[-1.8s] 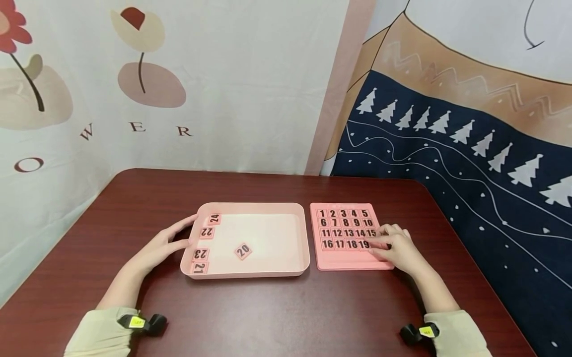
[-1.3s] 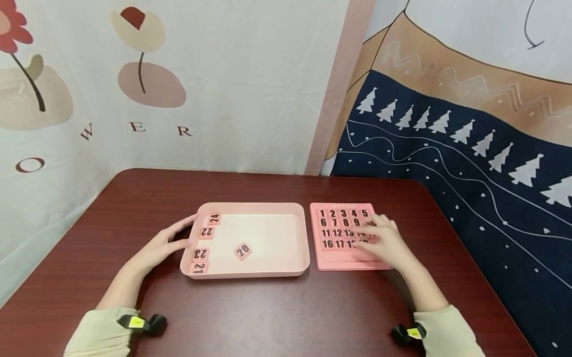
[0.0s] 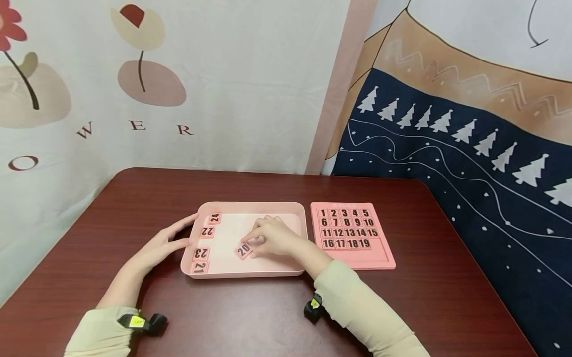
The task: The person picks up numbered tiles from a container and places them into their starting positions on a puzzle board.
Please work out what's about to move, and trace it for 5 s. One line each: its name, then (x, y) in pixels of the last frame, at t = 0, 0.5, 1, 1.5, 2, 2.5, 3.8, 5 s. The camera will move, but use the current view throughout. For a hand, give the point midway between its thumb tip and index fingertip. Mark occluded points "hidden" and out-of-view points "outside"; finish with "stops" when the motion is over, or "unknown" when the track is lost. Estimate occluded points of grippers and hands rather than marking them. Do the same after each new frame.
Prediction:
pink tile numbered 20: (244, 250) (251, 250) (281, 242) (326, 246) (362, 245) (378, 243) hidden (376, 243)
right hand: (237, 251) (244, 250) (276, 242) (320, 247) (358, 247) (375, 244) (359, 236) (222, 247)

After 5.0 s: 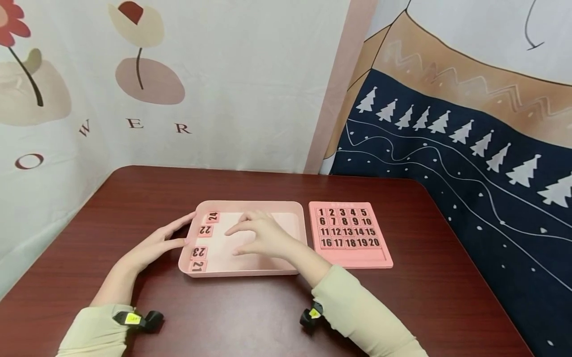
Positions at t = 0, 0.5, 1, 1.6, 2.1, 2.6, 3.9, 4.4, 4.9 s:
pink tile numbered 21: (198, 266) (198, 266) (197, 265) (223, 261) (231, 255) (235, 249) (329, 250) stops
right hand: (221, 245) (197, 258) (188, 265) (213, 262) (222, 257) (228, 252) (323, 253) stops

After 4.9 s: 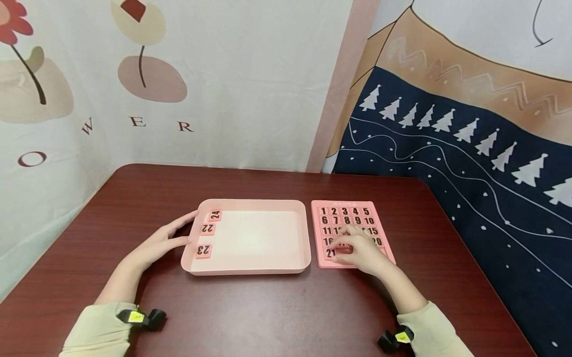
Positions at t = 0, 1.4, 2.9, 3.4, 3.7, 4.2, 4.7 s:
pink tile numbered 22: (208, 229) (208, 229) (229, 225) (279, 231) (307, 241) (341, 252) (343, 256)
right hand: (323, 255) (213, 233) (220, 228) (271, 236) (298, 244) (332, 255) (334, 260)

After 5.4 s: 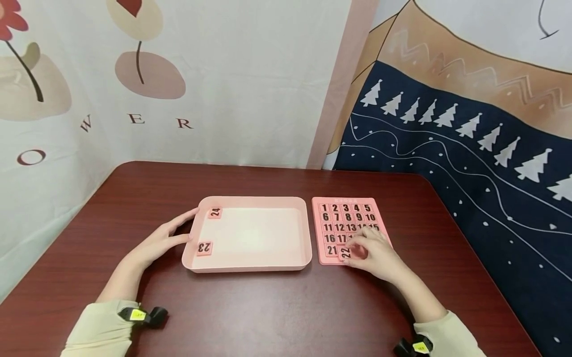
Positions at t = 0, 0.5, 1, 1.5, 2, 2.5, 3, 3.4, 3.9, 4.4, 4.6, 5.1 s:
pink tile numbered 23: (205, 248) (205, 248) (205, 248) (205, 248) (205, 248) (205, 248) (205, 248) (205, 248) (206, 251) (212, 249) (221, 242) (264, 233)
right hand: (337, 256) (341, 256) (340, 258) (338, 258) (335, 253) (273, 233) (210, 243) (195, 249) (197, 250) (206, 250) (215, 243) (260, 236)

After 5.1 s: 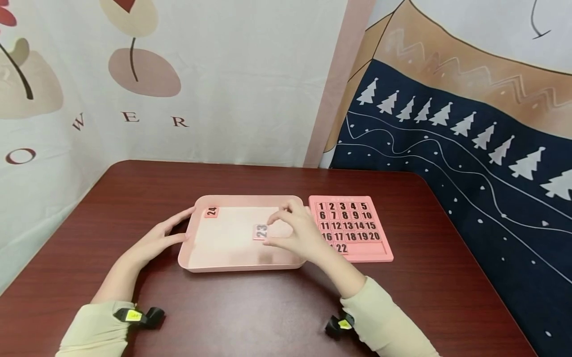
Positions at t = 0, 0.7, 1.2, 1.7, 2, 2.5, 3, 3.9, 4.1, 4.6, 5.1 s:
pink tile numbered 23: (261, 232) (329, 230) (353, 239) (357, 245) stops
right hand: (257, 235) (323, 237) (345, 247) (348, 252) (348, 253) (348, 256) (346, 247) (243, 214) (226, 210) (209, 210) (205, 211)

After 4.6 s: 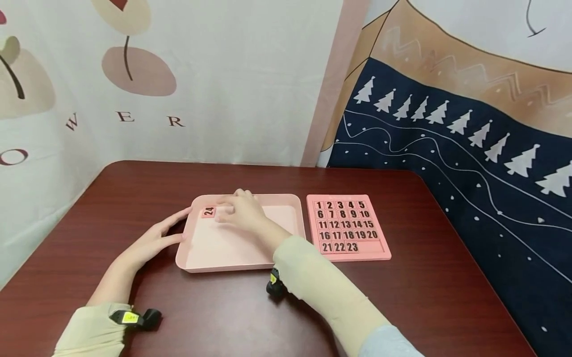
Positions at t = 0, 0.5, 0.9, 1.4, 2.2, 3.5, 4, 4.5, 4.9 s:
pink tile numbered 24: (209, 212) (209, 212) (208, 211) (209, 213) (210, 217) (273, 216) (327, 219) (363, 232) (369, 240)
right hand: (206, 210) (202, 211) (198, 211) (199, 214) (200, 219) (265, 217) (317, 223) (355, 236) (363, 243)

